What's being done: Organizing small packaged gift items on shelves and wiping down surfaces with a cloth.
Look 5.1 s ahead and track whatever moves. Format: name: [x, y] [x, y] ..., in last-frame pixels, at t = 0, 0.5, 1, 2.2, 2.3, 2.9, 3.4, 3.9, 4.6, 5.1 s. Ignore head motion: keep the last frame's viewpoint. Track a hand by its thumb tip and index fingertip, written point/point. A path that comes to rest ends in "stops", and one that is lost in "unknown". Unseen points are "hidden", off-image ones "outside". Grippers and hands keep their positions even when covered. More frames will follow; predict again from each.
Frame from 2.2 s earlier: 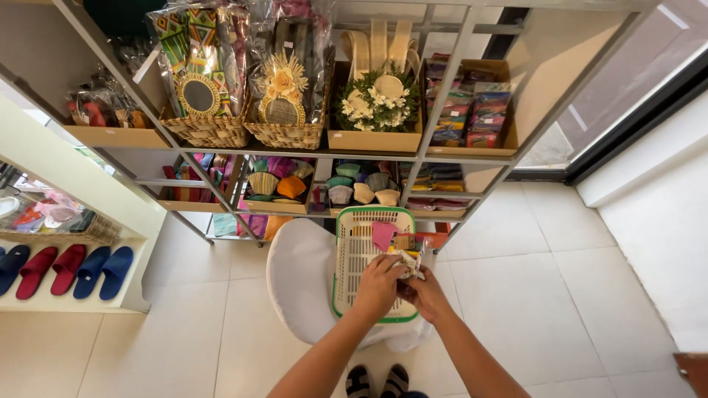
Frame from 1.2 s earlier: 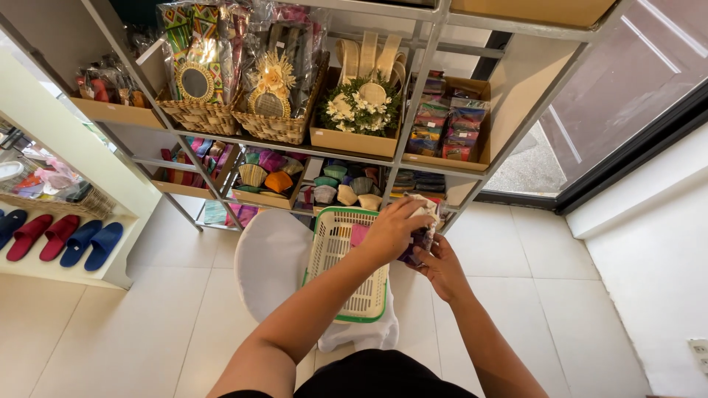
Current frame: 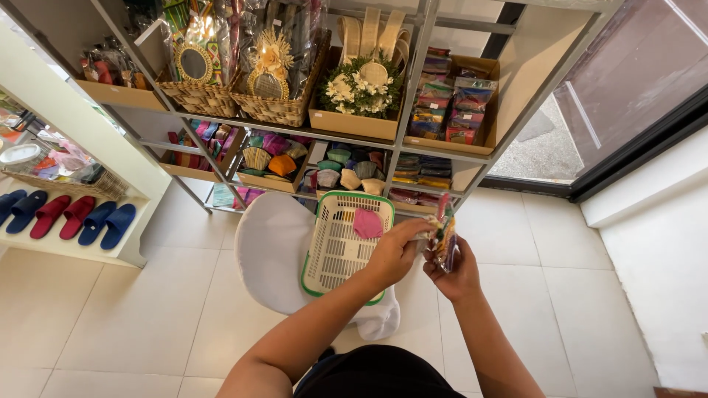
white wiping cloth: [429, 228] [414, 238] [381, 217] [390, 241] [401, 232] [456, 194] [458, 148] [452, 121] [443, 94] [446, 81]
clear packet of colorful pouches with red top and purple bottom: [445, 234] [419, 244] [397, 244] [410, 204] [424, 196] [495, 150] [488, 122] [470, 99] [446, 71] [445, 53]
left hand: [414, 241]/[431, 227] [396, 256]/[416, 238] [372, 238]/[388, 224] [390, 232]/[396, 219] [401, 223]/[407, 210] [449, 176]/[455, 177] [474, 123]/[467, 125] [466, 100]/[457, 94] [442, 77]/[438, 76] [442, 60]/[436, 59]
right hand: [458, 238]/[442, 236] [447, 240]/[415, 236] [417, 243]/[392, 237] [419, 206]/[415, 197] [425, 197]/[432, 182] [523, 147]/[489, 142] [498, 130]/[507, 114] [477, 110]/[484, 92] [467, 103]/[478, 101] [472, 104]/[476, 102]

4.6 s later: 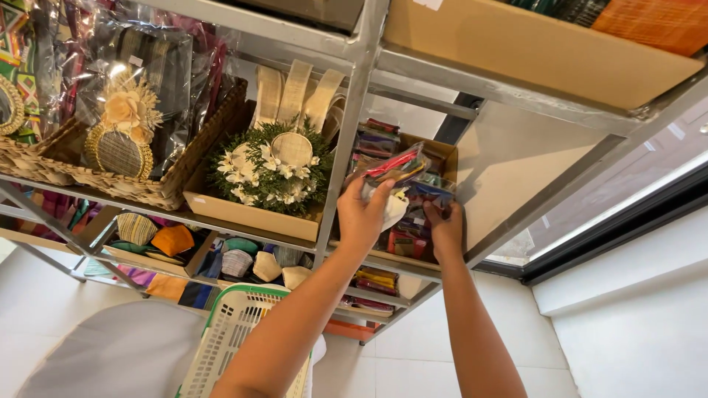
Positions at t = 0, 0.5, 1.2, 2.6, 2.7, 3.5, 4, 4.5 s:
white wiping cloth: [392, 207] [397, 181] [406, 192] [402, 278] [402, 277] [412, 270] stops
clear packet of colorful pouches with red top and purple bottom: [396, 172] [397, 142] [424, 161] [423, 199] [422, 200] [432, 198] [426, 199] [433, 195]
clear packet of colorful pouches with blue top and red bottom: [421, 216] [421, 216] [423, 220] [424, 231] [423, 231] [431, 221] stops
left hand: [390, 182]/[385, 177] [393, 152]/[383, 148] [416, 171]/[400, 156] [411, 252]/[395, 226] [411, 250]/[393, 226] [414, 233]/[400, 204] [423, 243]/[394, 218] [423, 239]/[395, 216]
right hand: [426, 203]/[440, 198] [433, 205]/[438, 201] [433, 214]/[439, 209] [413, 231]/[417, 224] [413, 230]/[416, 222] [418, 222]/[431, 211] [415, 228]/[417, 221] [422, 223]/[426, 217]

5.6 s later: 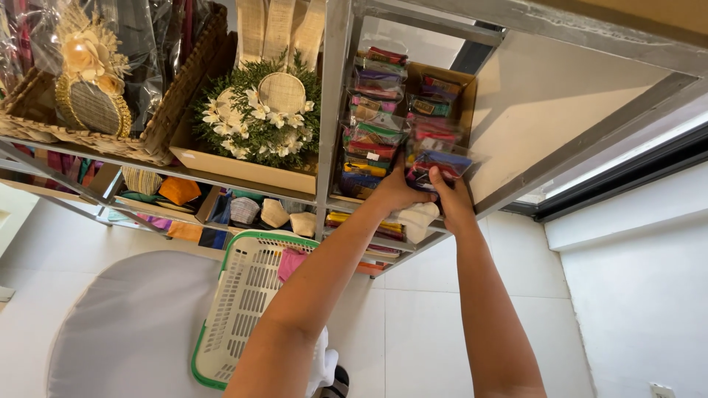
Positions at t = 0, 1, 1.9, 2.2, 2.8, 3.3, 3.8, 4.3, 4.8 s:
white wiping cloth: [417, 220] [420, 222] [388, 227] [387, 229] [406, 215] [407, 217] [408, 213] [415, 213] [420, 214]
open cardboard box of packaged pouches: [407, 137] [407, 137] [399, 148] [399, 152] [407, 142] stops
left hand: [436, 199]/[399, 151] [426, 191]/[406, 161] [383, 212]/[386, 205] [384, 215]/[386, 205] [418, 184]/[405, 164] [416, 184]/[400, 167] [414, 176]/[395, 165] [420, 177]/[403, 166] [430, 180]/[400, 149]
right hand: [437, 168]/[439, 163] [436, 166]/[441, 159] [441, 159]/[446, 154] [433, 159]/[449, 150] [469, 155]/[450, 154] [482, 147]/[439, 155] [488, 153]/[436, 152] [487, 160]/[444, 155] [477, 159]/[448, 157]

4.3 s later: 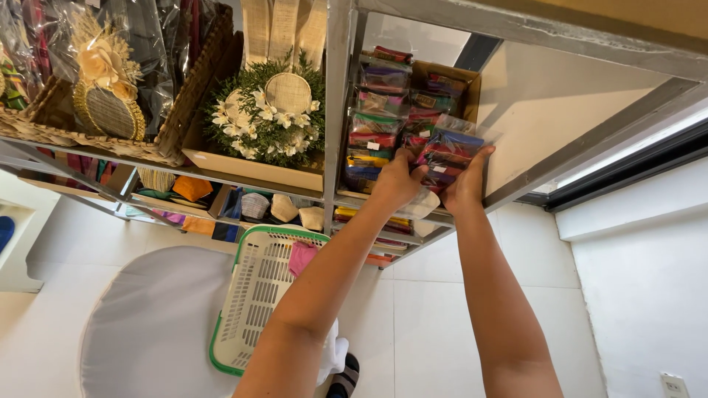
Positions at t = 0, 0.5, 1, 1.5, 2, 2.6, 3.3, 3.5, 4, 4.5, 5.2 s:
white wiping cloth: [421, 203] [427, 204] [427, 210] [429, 211] [430, 205] [434, 215] [427, 180] [426, 177] [432, 168] [430, 149] [402, 183]
clear packet of colorful pouches with red top and purple bottom: hidden hidden hidden hidden hidden hidden [440, 114] [439, 110] [445, 111] [441, 91] [409, 136]
clear packet of colorful pouches with blue top and red bottom: [449, 158] [450, 154] [436, 144] [445, 149] [450, 137] [448, 148] [452, 155] [452, 152] [455, 157] [445, 135] [420, 141]
left hand: [426, 168]/[409, 157] [436, 170]/[406, 140] [439, 184]/[402, 152] [433, 185]/[412, 150] [437, 180]/[411, 145] [429, 180]/[418, 145] [421, 144]/[416, 135] [424, 143]/[419, 138] [431, 128]/[424, 117] [416, 101]/[406, 83] [392, 139]/[387, 127]
right hand: [494, 148]/[450, 144] [484, 147]/[455, 147] [452, 150]/[450, 151] [426, 168]/[452, 146] [433, 165]/[466, 140] [450, 144]/[456, 143] [454, 155]/[456, 159] [456, 154]/[460, 154] [456, 156]/[456, 159] [438, 149]/[459, 142] [441, 160]/[462, 148]

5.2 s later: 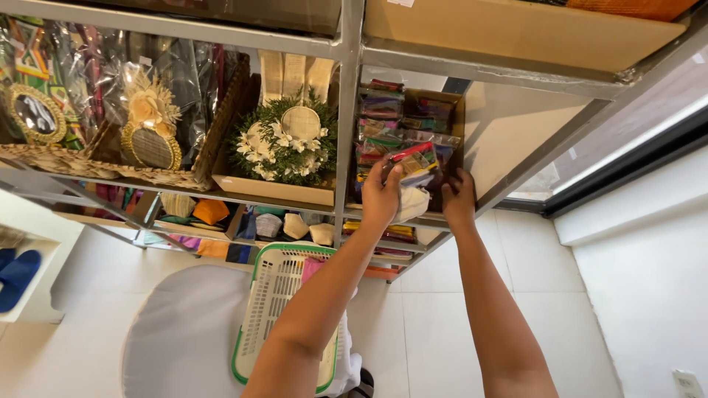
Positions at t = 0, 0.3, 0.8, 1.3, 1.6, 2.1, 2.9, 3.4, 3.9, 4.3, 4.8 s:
white wiping cloth: [410, 203] [415, 215] [417, 174] [429, 117] [419, 116] [420, 118] [416, 229] [430, 220] [433, 211] [433, 212] [431, 182]
clear packet of colorful pouches with red top and purple bottom: [414, 164] [430, 179] [454, 131] [450, 86] [446, 86] [442, 99] [435, 116] stops
clear packet of colorful pouches with blue top and red bottom: [440, 153] [440, 153] [440, 153] [440, 153] [440, 153] [440, 153] [432, 179] [438, 159] [438, 165] [441, 165] [440, 156]
left hand: [399, 166]/[394, 156] [415, 179]/[411, 165] [413, 136]/[415, 131] [417, 85]/[423, 81] [402, 89]/[408, 82] [402, 91]/[408, 83] [411, 193]/[410, 174] [425, 186]/[422, 160] [421, 185]/[401, 158] [426, 187]/[409, 157] [425, 160]/[411, 135]
right hand: [442, 183]/[460, 171] [445, 183]/[461, 163] [471, 133]/[481, 122] [457, 87]/[471, 78] [455, 84]/[467, 75] [438, 110]/[445, 102] [432, 183]/[454, 166] [428, 176]/[462, 146] [432, 182]/[466, 152] [437, 187]/[468, 157] [436, 174]/[461, 153]

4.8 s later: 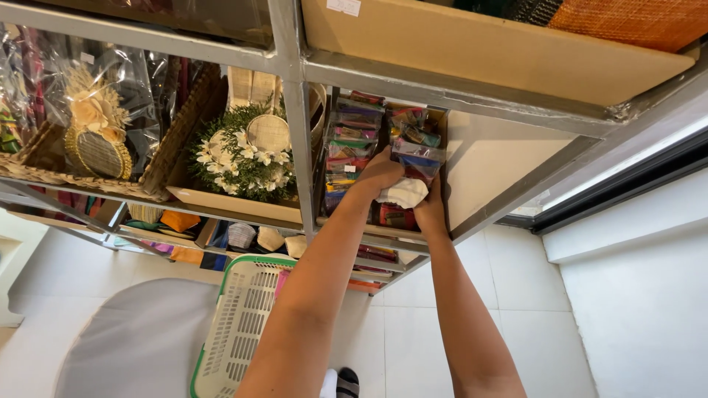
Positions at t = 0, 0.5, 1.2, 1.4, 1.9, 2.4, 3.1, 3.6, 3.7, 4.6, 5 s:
white wiping cloth: [404, 193] [404, 225] [399, 255] [397, 253] [382, 262] [362, 283] [369, 278] [363, 271] [363, 271] [357, 284] [341, 320]
clear packet of colorful pouches with blue top and red bottom: [416, 166] [419, 169] [411, 193] [411, 194] [408, 193] [411, 203] stops
open cardboard box of packaged pouches: [384, 166] [384, 166] [384, 166] [384, 166] [384, 166] [384, 166] [391, 177] [393, 185] [396, 187] [395, 198] [383, 210]
left hand: [397, 171]/[385, 143] [397, 199]/[385, 174] [389, 229]/[380, 197] [385, 223]/[381, 198] [371, 230]/[368, 213] [353, 258]/[359, 253] [363, 255]/[361, 238] [364, 246]/[358, 237] [363, 245]/[358, 236] [355, 258]/[353, 244] [339, 292]/[336, 275]
right hand: [409, 186]/[436, 164] [413, 180]/[441, 166] [421, 178]/[421, 172] [420, 182]/[424, 178] [416, 181]/[433, 177] [411, 217]/[426, 207] [414, 254]/[422, 239] [423, 259]/[424, 248] [425, 260]/[424, 250] [425, 262]/[432, 245] [375, 295]/[378, 281]

